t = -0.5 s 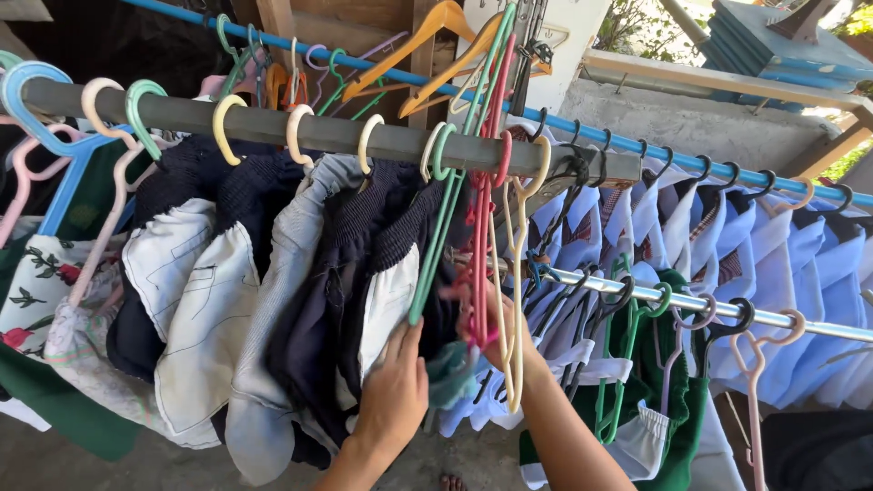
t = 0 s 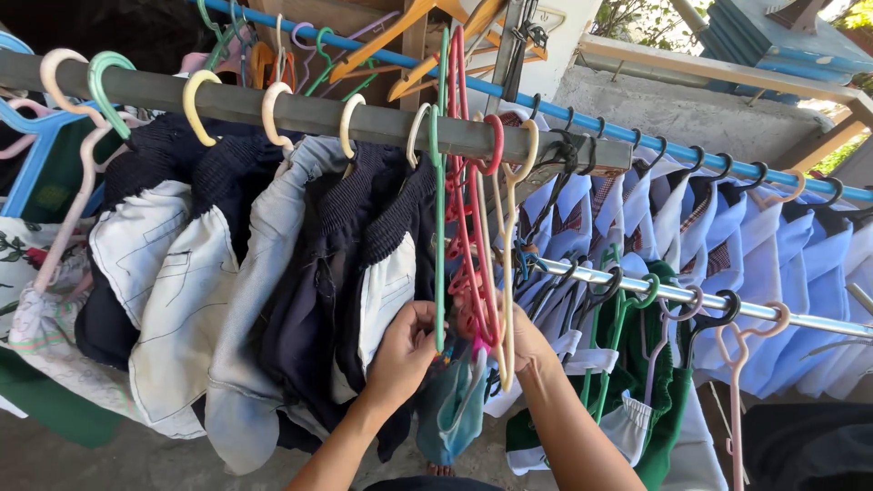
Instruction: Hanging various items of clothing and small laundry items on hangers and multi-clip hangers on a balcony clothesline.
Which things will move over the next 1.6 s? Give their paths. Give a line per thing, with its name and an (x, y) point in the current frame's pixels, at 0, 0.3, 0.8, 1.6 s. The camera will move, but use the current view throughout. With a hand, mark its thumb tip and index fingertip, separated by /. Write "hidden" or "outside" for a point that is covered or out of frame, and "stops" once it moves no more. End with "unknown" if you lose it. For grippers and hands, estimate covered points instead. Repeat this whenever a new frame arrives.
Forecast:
red multi-clip hanger: (471, 225) (474, 222) (502, 212) (499, 213)
small teal cloth: (454, 400) (456, 382) (441, 374) (436, 393)
left hand: (444, 330)/(444, 319) (448, 313)/(454, 309) (459, 299)/(465, 294) (460, 298)/(466, 296)

